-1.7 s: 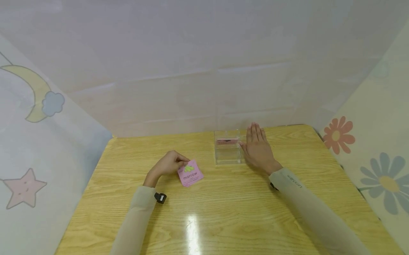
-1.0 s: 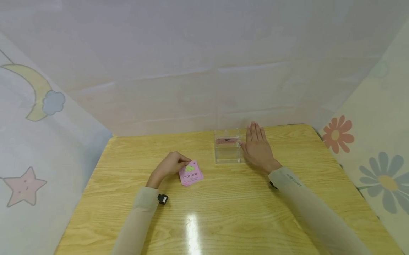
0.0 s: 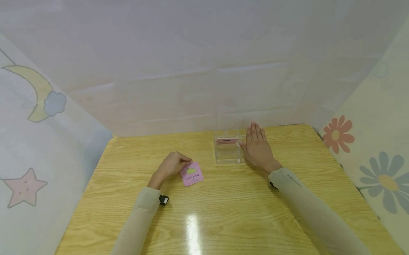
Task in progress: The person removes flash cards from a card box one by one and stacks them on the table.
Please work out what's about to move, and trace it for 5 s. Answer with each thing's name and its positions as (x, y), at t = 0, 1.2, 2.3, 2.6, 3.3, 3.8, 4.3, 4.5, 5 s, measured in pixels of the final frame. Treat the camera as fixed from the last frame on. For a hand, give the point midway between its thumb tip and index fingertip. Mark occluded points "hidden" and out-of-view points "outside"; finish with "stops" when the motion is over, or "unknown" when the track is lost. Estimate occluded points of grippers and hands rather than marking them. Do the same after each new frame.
left hand: (194, 163) (198, 153) (211, 141) (217, 137) (233, 138) (238, 138) (235, 137) (236, 137) (233, 135)

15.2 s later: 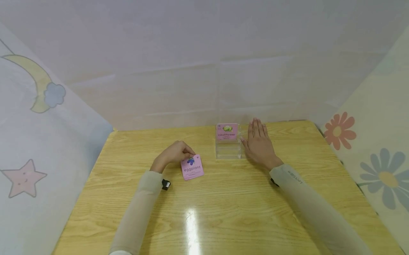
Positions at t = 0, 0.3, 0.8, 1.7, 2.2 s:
left hand: (197, 157) (197, 157) (198, 155) (202, 143) (206, 136)

